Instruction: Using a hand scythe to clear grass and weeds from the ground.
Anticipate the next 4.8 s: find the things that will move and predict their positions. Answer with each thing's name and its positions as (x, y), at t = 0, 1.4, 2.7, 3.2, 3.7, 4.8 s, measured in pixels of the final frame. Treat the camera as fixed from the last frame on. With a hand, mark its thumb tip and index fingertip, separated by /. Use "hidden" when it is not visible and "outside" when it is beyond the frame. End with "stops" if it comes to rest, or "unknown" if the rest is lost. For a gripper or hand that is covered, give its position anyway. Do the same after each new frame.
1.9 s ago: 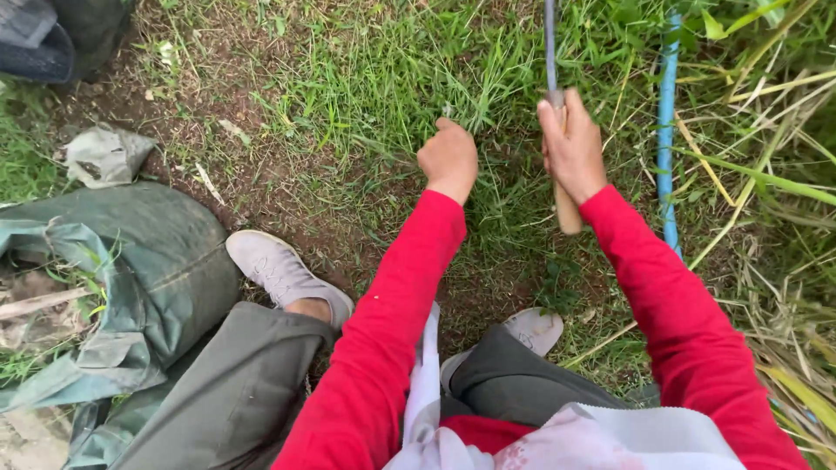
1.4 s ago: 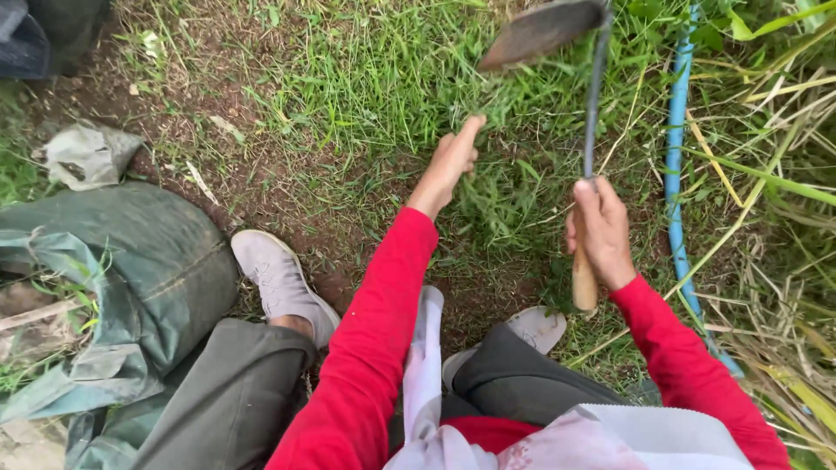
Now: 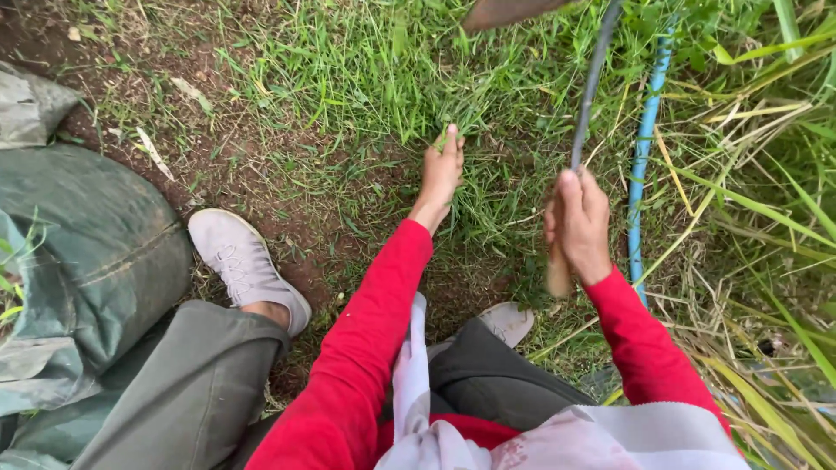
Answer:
hand scythe with wooden handle: (585, 111) (554, 158) (512, 97) (538, 170) (571, 113) (438, 33)
left hand: (453, 130)/(468, 142) (388, 132)/(371, 100) (271, 69)/(258, 53) (194, 106)/(172, 97) (358, 76)/(315, 27) (354, 83)/(360, 79)
right hand: (556, 178)/(550, 196) (548, 194)/(546, 211) (506, 138)/(506, 155) (538, 213)/(544, 231) (546, 181)/(557, 202) (396, 99)/(396, 118)

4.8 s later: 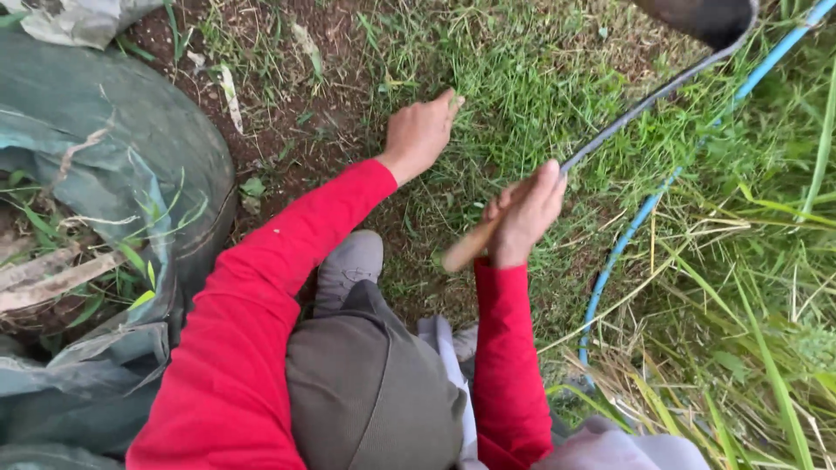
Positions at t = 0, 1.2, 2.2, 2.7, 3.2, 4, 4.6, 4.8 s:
hand scythe with wooden handle: (614, 128) (490, 186) (588, 147) (580, 136) (494, 173) (578, 153) (606, 152) (514, 183)
left hand: (457, 101)/(454, 94) (429, 180)/(428, 168) (355, 147)/(338, 126) (347, 139)/(347, 130) (385, 158)/(344, 126) (363, 147)/(342, 130) (361, 148)/(348, 131) (361, 148)/(349, 133)
right hand: (539, 162)/(521, 173) (462, 225)/(455, 238) (533, 190)/(510, 202) (520, 186)/(502, 199) (487, 197)/(473, 207) (559, 177)/(533, 190) (565, 176)/(538, 183) (503, 198)/(486, 201)

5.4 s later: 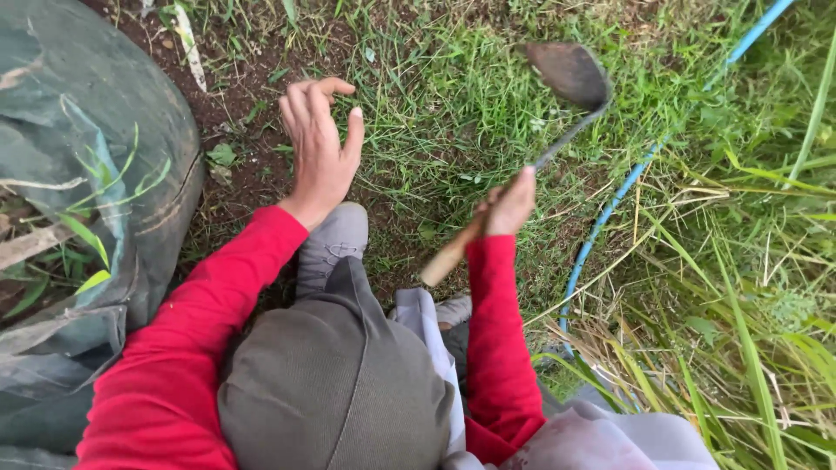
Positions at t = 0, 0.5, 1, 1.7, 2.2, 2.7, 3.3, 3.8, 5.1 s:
hand scythe with wooden handle: (546, 157) (512, 152) (512, 177) (536, 171) (623, 163) (600, 122) (537, 179) (557, 123) (564, 124)
left hand: (358, 108)/(346, 88) (360, 111)/(351, 94) (379, 131)/(375, 116) (371, 145)/(375, 131) (375, 150)/(379, 136) (374, 148)/(378, 136) (365, 140)/(371, 127) (352, 137)/(355, 111) (317, 123)/(313, 98)
right hand: (540, 167)/(519, 174) (501, 170)/(486, 178) (507, 240)/(505, 235) (525, 225)/(524, 223) (595, 200)/(588, 202) (578, 153)/(575, 160) (519, 222)/(518, 219) (531, 168)/(531, 169) (522, 171)/(524, 169)

